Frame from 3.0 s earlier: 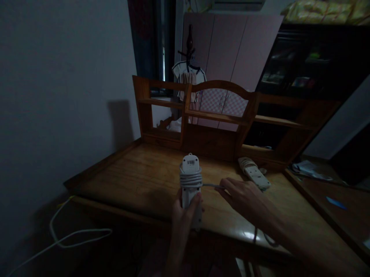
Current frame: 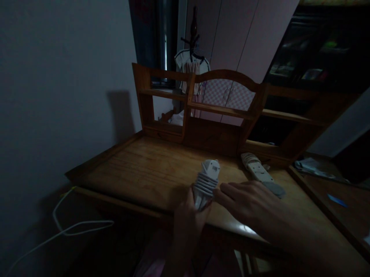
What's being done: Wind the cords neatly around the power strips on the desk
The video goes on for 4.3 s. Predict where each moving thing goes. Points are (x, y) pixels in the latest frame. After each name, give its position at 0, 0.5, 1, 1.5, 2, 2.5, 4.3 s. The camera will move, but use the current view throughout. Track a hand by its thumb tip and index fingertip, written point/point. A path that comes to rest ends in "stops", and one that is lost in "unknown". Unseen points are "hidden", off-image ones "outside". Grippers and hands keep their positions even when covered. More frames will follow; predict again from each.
long white power strip with grey cord: (205, 189) (277, 266) (213, 194) (196, 184) (202, 192) (205, 191) (236, 217)
right hand: (226, 204)/(219, 205) (240, 235)/(238, 224) unknown

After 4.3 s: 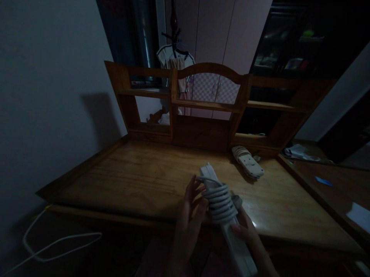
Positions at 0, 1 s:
long white power strip with grey cord: (225, 215) (210, 207)
left hand: (203, 198)/(196, 179) (206, 196)/(207, 191)
right hand: (229, 222)/(226, 192) (214, 225)/(228, 187)

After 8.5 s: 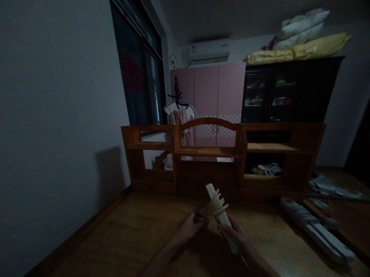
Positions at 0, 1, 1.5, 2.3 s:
short cream power strip with cream cord: (221, 215) (214, 217) (206, 234) (223, 216)
left hand: (209, 219)/(205, 206) (195, 208)/(195, 193) (192, 205)/(196, 195) (215, 249)/(212, 213)
right hand: (223, 222)/(218, 217) (218, 234)/(220, 217) unknown

